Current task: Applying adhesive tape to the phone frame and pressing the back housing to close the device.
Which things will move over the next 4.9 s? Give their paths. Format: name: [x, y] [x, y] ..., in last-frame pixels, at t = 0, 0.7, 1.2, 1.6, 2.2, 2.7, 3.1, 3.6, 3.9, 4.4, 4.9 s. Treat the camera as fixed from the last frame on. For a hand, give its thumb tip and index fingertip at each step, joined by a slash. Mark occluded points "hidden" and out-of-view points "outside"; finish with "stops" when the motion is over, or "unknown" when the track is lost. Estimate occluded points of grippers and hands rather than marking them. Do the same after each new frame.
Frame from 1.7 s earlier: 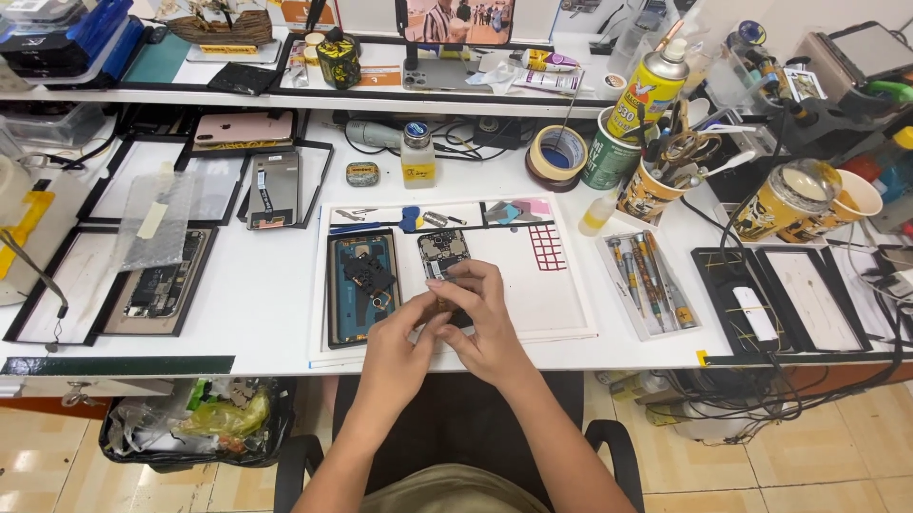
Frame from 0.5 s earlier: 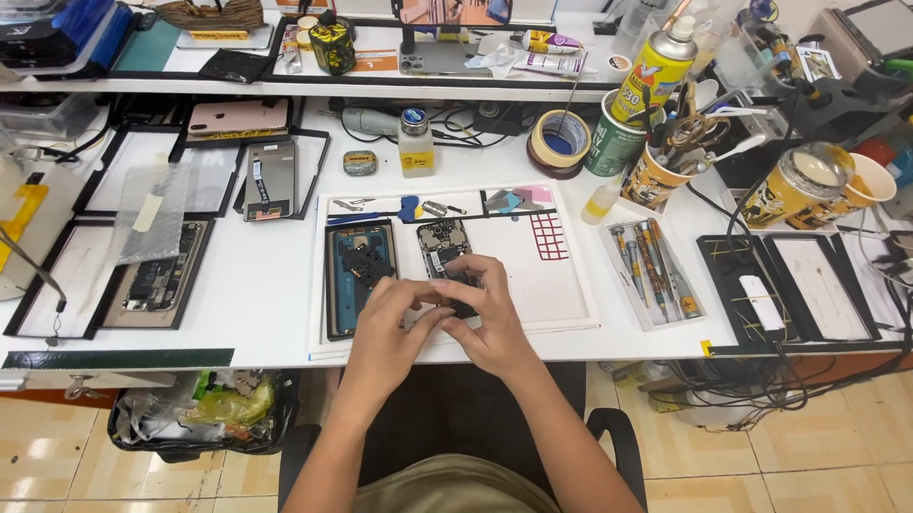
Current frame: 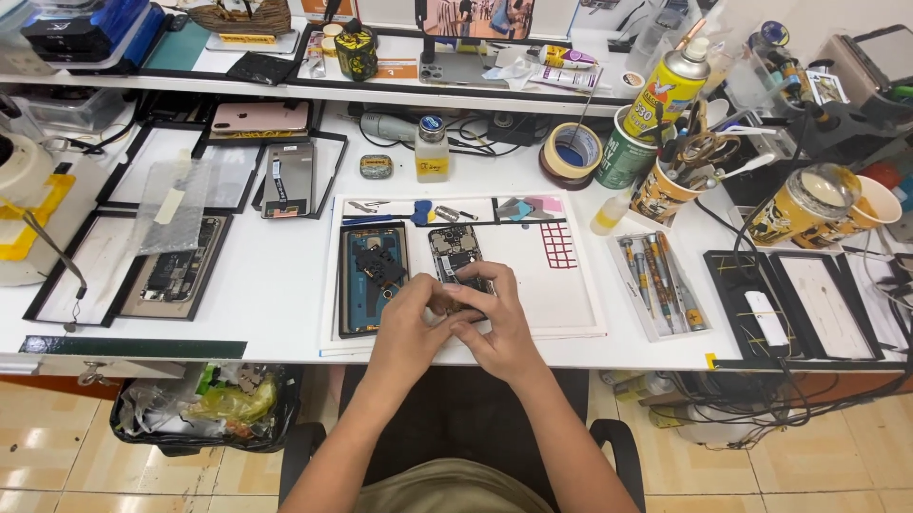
yellow precision screwdriver with silver cap: [448, 304] [456, 299] [453, 299] [461, 292] [456, 295] [483, 280] [467, 283] [447, 292] [456, 292] [454, 295] hidden
left hand: [467, 320]/[454, 301] [467, 315]/[467, 299] [470, 309]/[455, 298] [422, 337]/[420, 302] [434, 325]/[433, 318] [436, 318]/[435, 314] [385, 306]/[387, 294] [441, 326]/[432, 268] [452, 325]/[454, 278] [469, 314]/[469, 287] [454, 317]/[452, 271]
right hand: [450, 324]/[446, 288] [455, 312]/[452, 281] [454, 309]/[450, 281] [452, 302]/[459, 270] [446, 314]/[458, 268] [470, 290]/[501, 250] [457, 294]/[477, 257] [446, 305]/[445, 273] [447, 305]/[447, 275] [452, 306]/[447, 277] [458, 307]/[450, 285]

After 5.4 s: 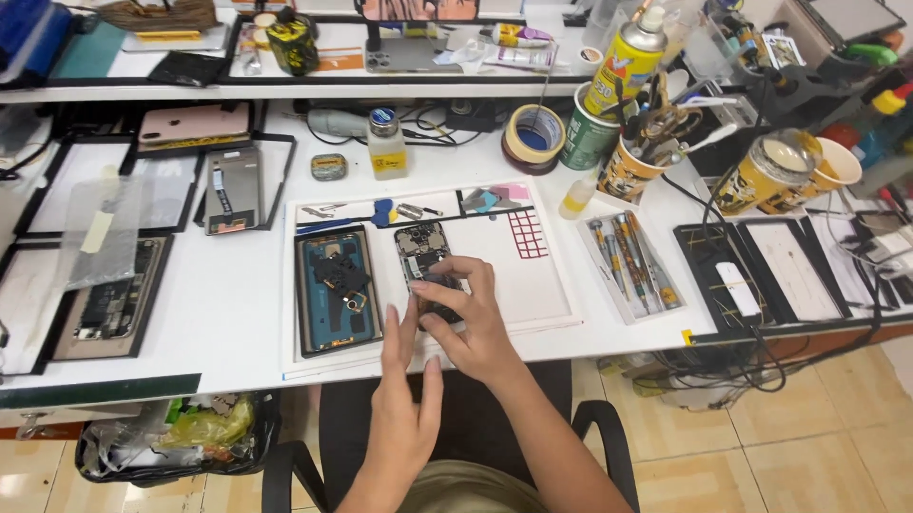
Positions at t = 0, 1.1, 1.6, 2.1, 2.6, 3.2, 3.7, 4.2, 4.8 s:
yellow precision screwdriver with silver cap: hidden [429, 295] [442, 287] [657, 243] [626, 259] stops
left hand: [434, 366]/[395, 308] [385, 330]/[371, 296] [414, 321]/[408, 317] [341, 318]/[343, 308] [338, 315]/[342, 311] [327, 315]/[332, 315] [325, 317]/[330, 316] [383, 381]/[369, 362] [188, 445]/[229, 430]
right hand: [426, 313]/[418, 290] [422, 309]/[419, 276] [437, 297]/[464, 252] [652, 259]/[667, 228] [644, 292]/[641, 289] [679, 258]/[675, 255] [696, 142]/[691, 131] [516, 334]/[519, 330] [424, 488]/[405, 456]

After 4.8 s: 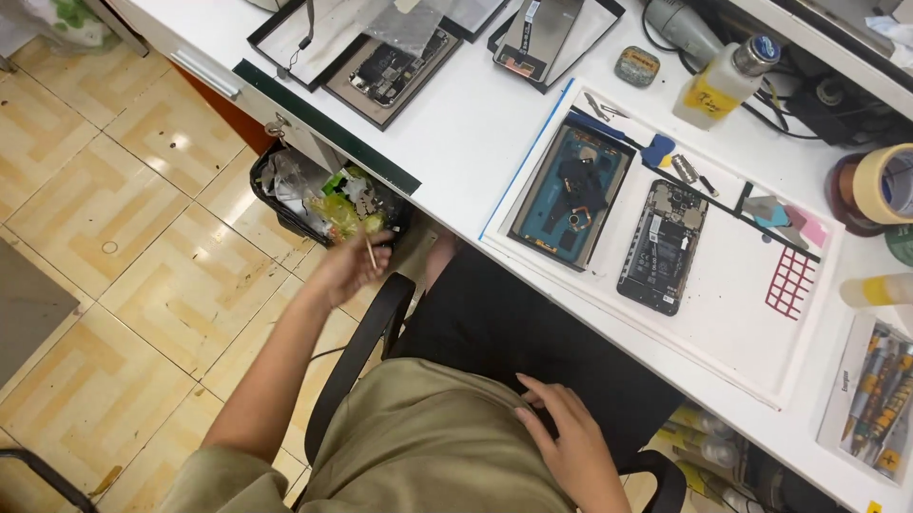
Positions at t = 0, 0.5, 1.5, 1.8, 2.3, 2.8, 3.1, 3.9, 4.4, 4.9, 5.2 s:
yellow precision screwdriver with silver cap: [880, 389] [880, 389] [880, 389] [880, 389] [880, 389] [880, 389] [880, 389] [880, 389] [880, 389] outside [785, 313]
orange and black wrapped pry tool: hidden hidden outside outside outside outside [885, 389] outside [877, 392] stops
left hand: [360, 226]/[385, 237] [370, 253]/[368, 264] [538, 371]/[536, 367] [587, 395]/[594, 390] [675, 305]/[684, 287] [670, 300]/[676, 281] [669, 298]/[672, 278] [671, 307]/[684, 283] [675, 307]/[681, 288] [669, 287]/[657, 272] [662, 277]/[654, 267]
right hand: [520, 415]/[518, 376] [609, 441]/[596, 411] [908, 461]/[904, 446] [866, 431]/[880, 436] [882, 428]/[904, 425] outside [907, 431]/outside outside [873, 401]/[882, 397] outside [756, 299]/outside

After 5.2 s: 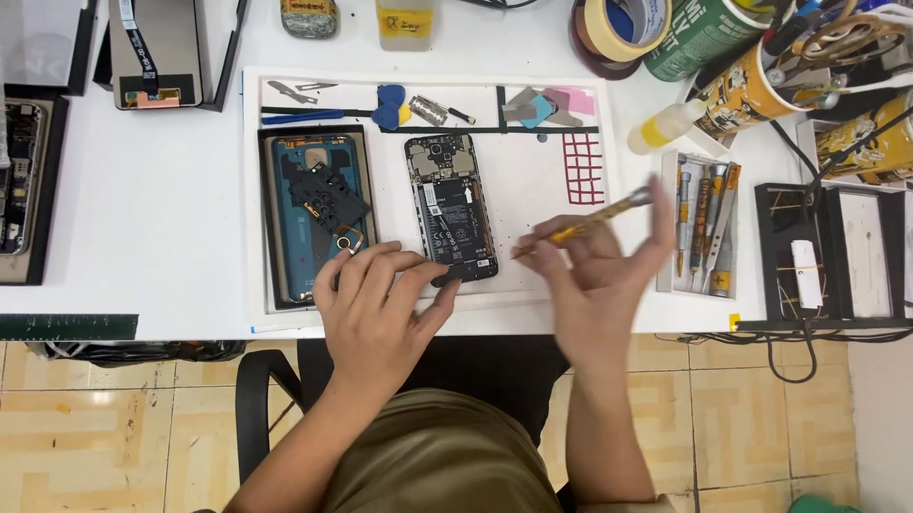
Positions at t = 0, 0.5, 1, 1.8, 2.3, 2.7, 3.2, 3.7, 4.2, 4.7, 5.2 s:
yellow precision screwdriver with silver cap: [588, 222] [522, 233] [520, 238] [500, 276] [506, 288] [496, 284] [479, 272] [511, 253] [539, 241] [559, 234] [664, 247]
left hand: [453, 271]/[436, 271] [449, 267]/[437, 268] [448, 277]/[443, 274] [460, 304]/[450, 304] [462, 312]/[448, 310] [460, 308]/[447, 311] [458, 304]/[449, 295] [450, 296]/[441, 290] [472, 295]/[463, 281] [346, 288]/[343, 284] [434, 320]/[434, 306]
right hand: [546, 243]/[674, 180] [492, 250]/[556, 205] [491, 254]/[559, 208] [502, 296]/[507, 269] [500, 317]/[511, 285] [493, 315]/[510, 276] [479, 300]/[517, 259] [498, 278]/[539, 232] [514, 263]/[591, 214] [535, 255]/[626, 202] [659, 265]/[695, 232]

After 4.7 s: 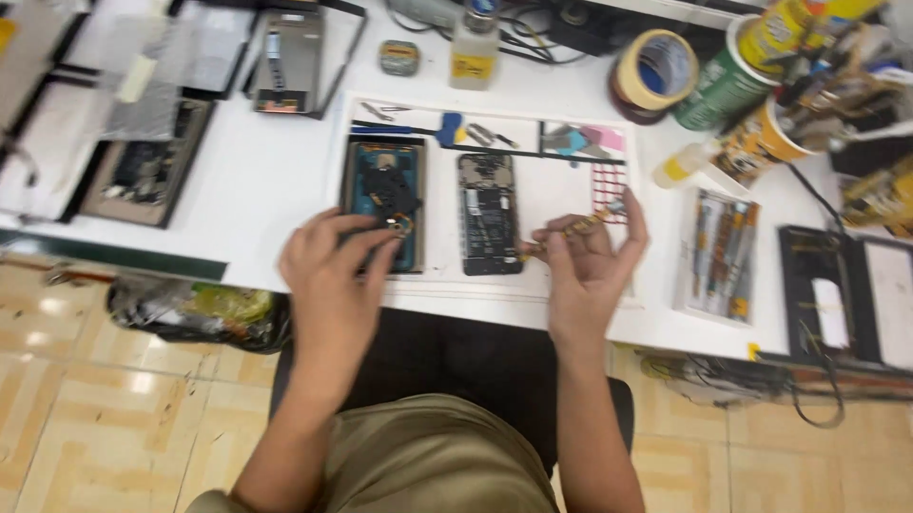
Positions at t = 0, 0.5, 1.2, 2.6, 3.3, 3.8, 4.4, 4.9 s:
yellow precision screwdriver with silver cap: [576, 228] [661, 247] [707, 240] stops
orange and black wrapped pry tool: [726, 249] [726, 249] [726, 249] [607, 266] [606, 266] [604, 268] [608, 271] [618, 267]
small black and silver speaker module: [492, 265] [492, 265] [492, 265] [492, 265] [506, 262] [504, 265] [507, 264] [408, 211]
left hand: [395, 249]/[394, 243] [463, 278]/[465, 264] [489, 278]/[486, 263] [522, 244]/[514, 227] [527, 247]/[520, 232] [522, 258]/[516, 239] [530, 254]/[520, 247] [411, 208]/[419, 196]
right hand: [553, 236]/[631, 195] [661, 254]/[692, 226] [718, 284]/[731, 271] [558, 245]/[566, 246] [555, 248]/[566, 247] [557, 248]/[564, 248] [564, 246]/[570, 248] [573, 246]/[583, 246]

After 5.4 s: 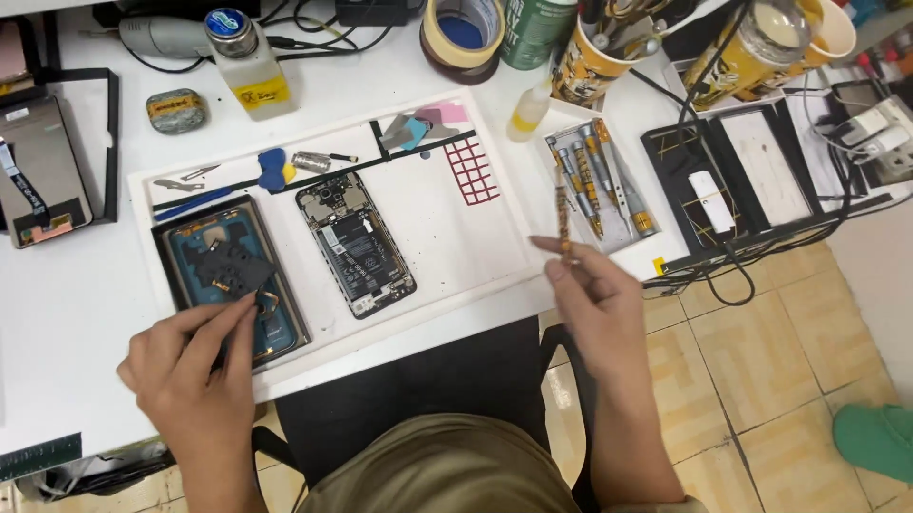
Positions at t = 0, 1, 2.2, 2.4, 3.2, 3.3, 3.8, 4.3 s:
opened phone with exposed battery: [355, 244] [357, 245] [412, 311] [415, 318] [391, 307] [391, 306] [392, 297] [390, 296]
small black and silver speaker module: [260, 302] [226, 326] [213, 348] stops
left hand: [246, 309]/[247, 300] [232, 329]/[218, 327] [355, 377]/[347, 389] [349, 390]/[363, 347] [359, 375]/[362, 352] [361, 375]/[360, 350] [367, 370]/[355, 329] [368, 370]/[356, 340]
right hand: [548, 264]/[534, 239] [304, 318]/[335, 230] [355, 401]/[402, 405] [356, 406]/[404, 415] [381, 324]/[389, 323] [366, 319]/[372, 318] [370, 307]/[372, 303] [372, 316]/[374, 311]

